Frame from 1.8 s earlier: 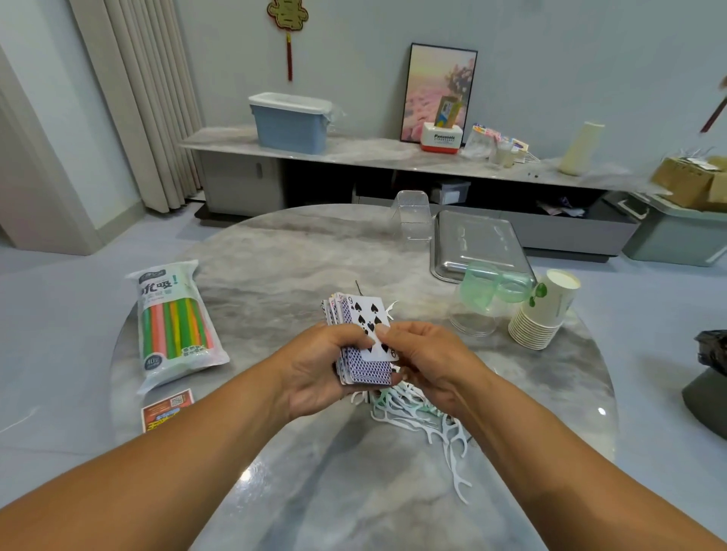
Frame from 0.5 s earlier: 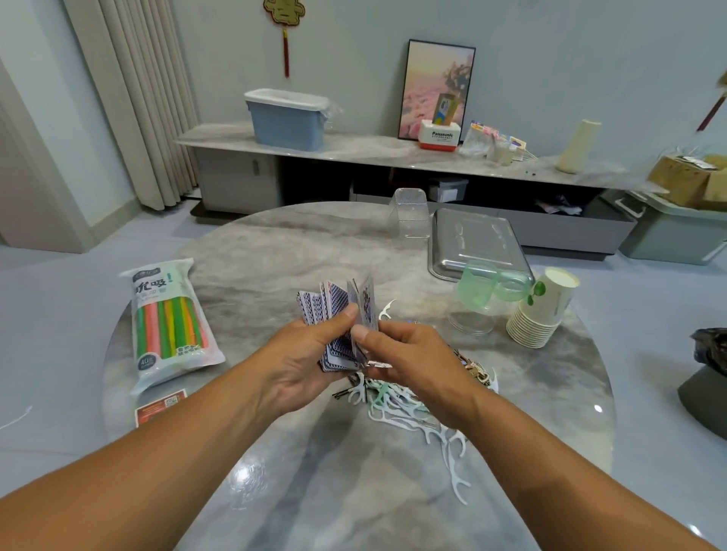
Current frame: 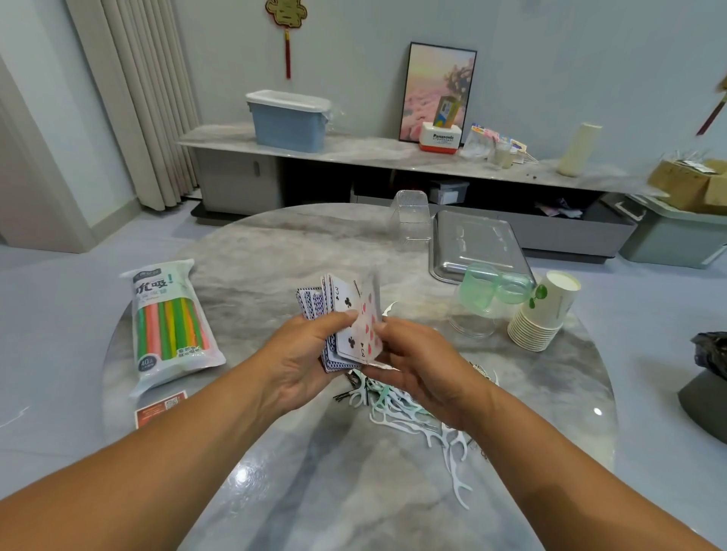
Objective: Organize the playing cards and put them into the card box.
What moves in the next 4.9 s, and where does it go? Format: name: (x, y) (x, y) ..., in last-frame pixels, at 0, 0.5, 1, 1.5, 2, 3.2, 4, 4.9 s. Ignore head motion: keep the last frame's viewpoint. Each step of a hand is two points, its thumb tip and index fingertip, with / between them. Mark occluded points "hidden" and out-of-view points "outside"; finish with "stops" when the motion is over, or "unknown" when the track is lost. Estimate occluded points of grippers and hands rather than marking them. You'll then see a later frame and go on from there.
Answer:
deck of playing cards: (341, 323) (340, 325) (348, 332) (346, 328) (337, 324) (297, 313) (313, 330) (314, 335)
small stack of playing cards: hidden (373, 316) (385, 335) (390, 336) (394, 330) (352, 432) (339, 442) (339, 442)
left hand: (357, 319)/(369, 317) (360, 333)/(356, 313) (352, 338)/(360, 322) (361, 333)/(366, 314) (354, 329)/(357, 319) (311, 312)/(306, 297) (341, 327)/(338, 321) (325, 338)/(310, 327)
right hand: (373, 326)/(355, 325) (372, 336)/(358, 329) (383, 338)/(380, 333) (381, 334)/(377, 332) (390, 330)/(395, 324) (344, 434)/(347, 419) (369, 341)/(369, 346) (372, 370)/(371, 396)

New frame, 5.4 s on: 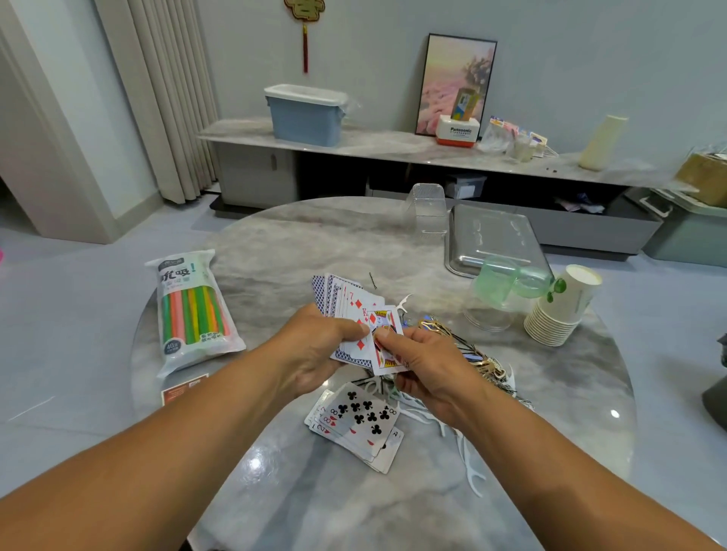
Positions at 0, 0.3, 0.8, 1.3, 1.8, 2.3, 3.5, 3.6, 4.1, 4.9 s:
deck of playing cards: (354, 320) (360, 321) (353, 318) (319, 302) (316, 307) (329, 314) (355, 313) (356, 313) (314, 302) (345, 313)
left hand: (365, 338)/(371, 315) (363, 322)/(371, 312) (370, 327)/(366, 305) (341, 310)/(327, 297) (340, 311)/(321, 298) (354, 323)/(340, 307) (374, 323)/(370, 298) (371, 310)/(370, 297) (329, 291)/(329, 287) (363, 302)/(365, 299)
right hand: (374, 331)/(373, 341) (382, 330)/(380, 331) (386, 326)/(381, 324) (396, 327)/(387, 329) (391, 356)/(380, 350) (402, 322)/(410, 328) (383, 323)/(378, 318) (387, 323)/(383, 317) (397, 336)/(396, 321) (371, 330)/(370, 333)

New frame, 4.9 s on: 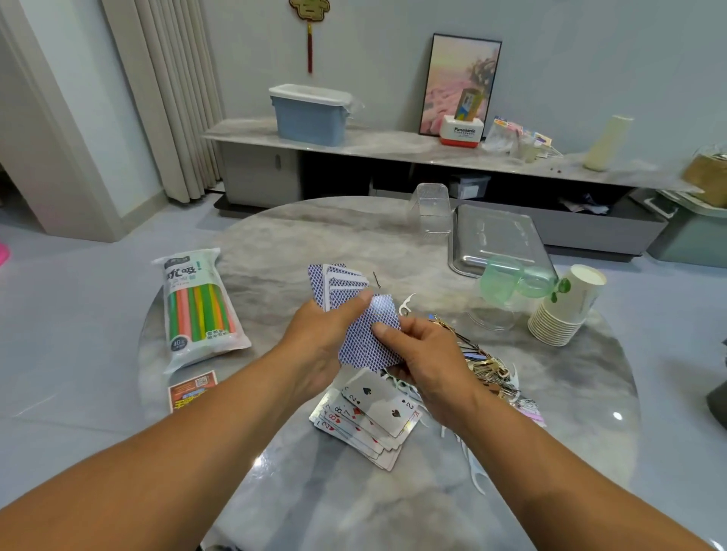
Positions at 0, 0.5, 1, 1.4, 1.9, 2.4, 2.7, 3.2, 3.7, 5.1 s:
deck of playing cards: (350, 311) (360, 309) (345, 307) (351, 307) (311, 291) (343, 311) (358, 316) (345, 311) (351, 309) (325, 297)
left hand: (368, 300)/(370, 297) (371, 305)/(373, 291) (365, 304)/(371, 293) (372, 319)/(375, 299) (329, 291)/(328, 282) (366, 319)/(357, 305) (364, 318)/(374, 307) (364, 315)/(358, 297) (372, 323)/(375, 306) (344, 297)/(344, 290)
right hand: (375, 328)/(375, 331) (383, 322)/(381, 322) (397, 319)/(389, 315) (378, 323)/(398, 298) (406, 349)/(402, 335) (392, 309)/(383, 322) (385, 324)/(387, 323) (396, 322)/(393, 333) (376, 318)/(389, 331) (403, 331)/(398, 328)

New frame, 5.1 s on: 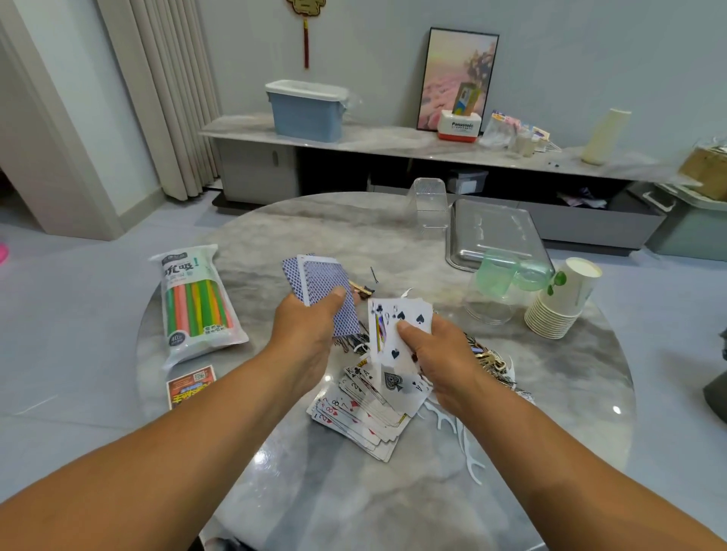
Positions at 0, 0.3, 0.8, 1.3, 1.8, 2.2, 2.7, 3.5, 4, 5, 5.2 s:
deck of playing cards: (321, 291) (335, 299) (358, 306) (329, 294) (351, 304) (357, 307) (362, 306) (378, 311) (376, 307) (366, 407) (365, 405)
left hand: (341, 290)/(340, 284) (340, 301)/(341, 293) (357, 299)/(369, 297) (343, 301)/(337, 290) (355, 300)/(375, 305) (369, 307)/(371, 301) (373, 317)/(372, 300) (363, 292)/(372, 297) (343, 300)/(349, 306) (345, 447)/(320, 385) (344, 445)/(325, 384)
right hand: (399, 325)/(395, 321) (389, 381)/(392, 353) (383, 313)/(377, 322) (406, 306)/(400, 312) (382, 315)/(369, 321) (372, 320)/(376, 303) (380, 318)/(378, 309) (402, 312)/(397, 313) (409, 304)/(400, 300) (369, 411)/(386, 365) (365, 412)/(386, 363)

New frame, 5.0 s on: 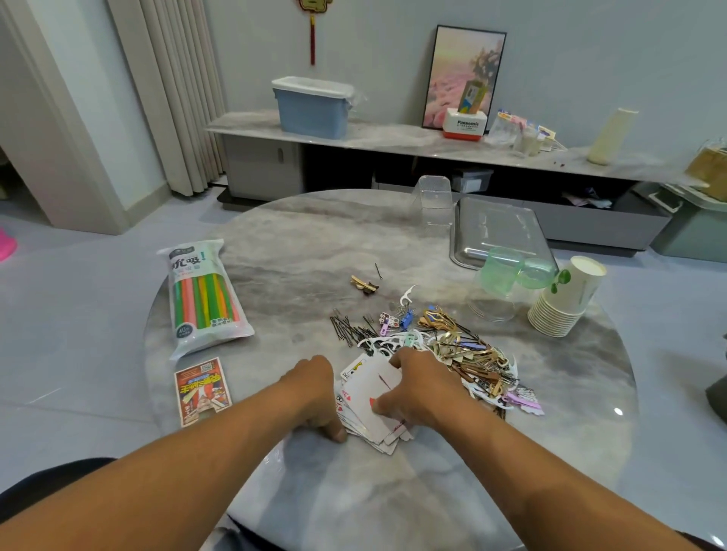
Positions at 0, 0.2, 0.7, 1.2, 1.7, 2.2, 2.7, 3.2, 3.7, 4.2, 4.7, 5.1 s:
deck of playing cards: (369, 401) (369, 399) (362, 409) (360, 404) (361, 407) (377, 411) (372, 393) (382, 398) (375, 400) (385, 359) (377, 387) (373, 403)
left hand: (349, 440)/(325, 378) (347, 437)/(329, 377) (349, 446)/(339, 386) (362, 442)/(348, 394) (362, 442)/(357, 373) (357, 435)/(360, 374) (365, 423)/(362, 379) (373, 410)/(368, 380) (385, 413)/(386, 372) (377, 382)/(379, 344) (362, 360)/(385, 359) (370, 371)/(382, 356)
right hand: (372, 405)/(389, 360) (368, 406)/(389, 358) (354, 428)/(376, 374) (347, 443)/(368, 381) (374, 434)/(372, 394) (389, 444)/(385, 397) (390, 419)/(392, 380) (395, 383)/(401, 346) (382, 382)/(386, 354) (378, 361)/(383, 345) (376, 405)/(371, 375) (385, 402)/(370, 364)

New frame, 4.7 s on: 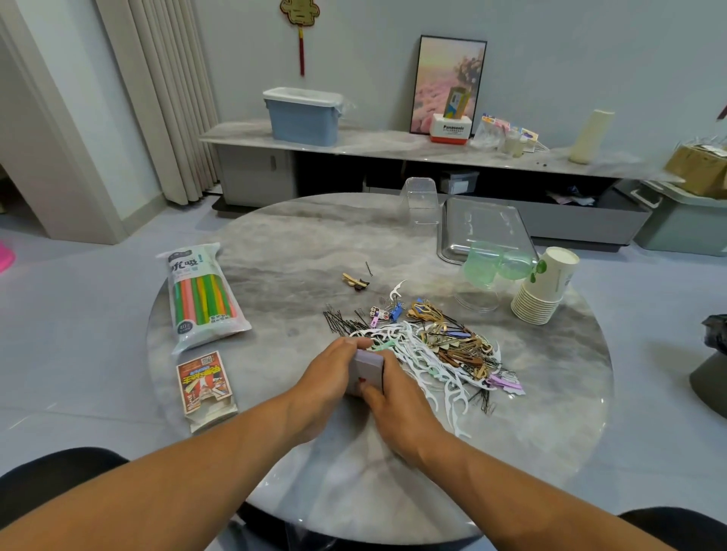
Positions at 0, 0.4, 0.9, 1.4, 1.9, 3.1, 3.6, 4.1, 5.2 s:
deck of playing cards: (367, 371) (364, 387) (372, 377) (366, 389) (373, 385) (377, 321) (375, 333) (364, 362) (354, 380)
red card box: (206, 386) (206, 386) (206, 386) (206, 386) (222, 396) (342, 360) (337, 350) (329, 361) (327, 375)
left hand: (352, 347)/(374, 346) (359, 357)/(371, 344) (357, 353)/(354, 332) (233, 381)/(285, 350) (210, 399)/(259, 369) (348, 389)/(354, 328) (348, 369)/(355, 313) (335, 383)/(347, 327) (345, 388)/(329, 372)
right hand: (366, 389)/(361, 361) (375, 387)/(361, 352) (370, 385)/(363, 363) (384, 375)/(358, 365) (389, 378)/(351, 356) (363, 330)/(381, 304) (361, 345)/(378, 318) (354, 386)/(365, 357) (349, 389)/(339, 365)

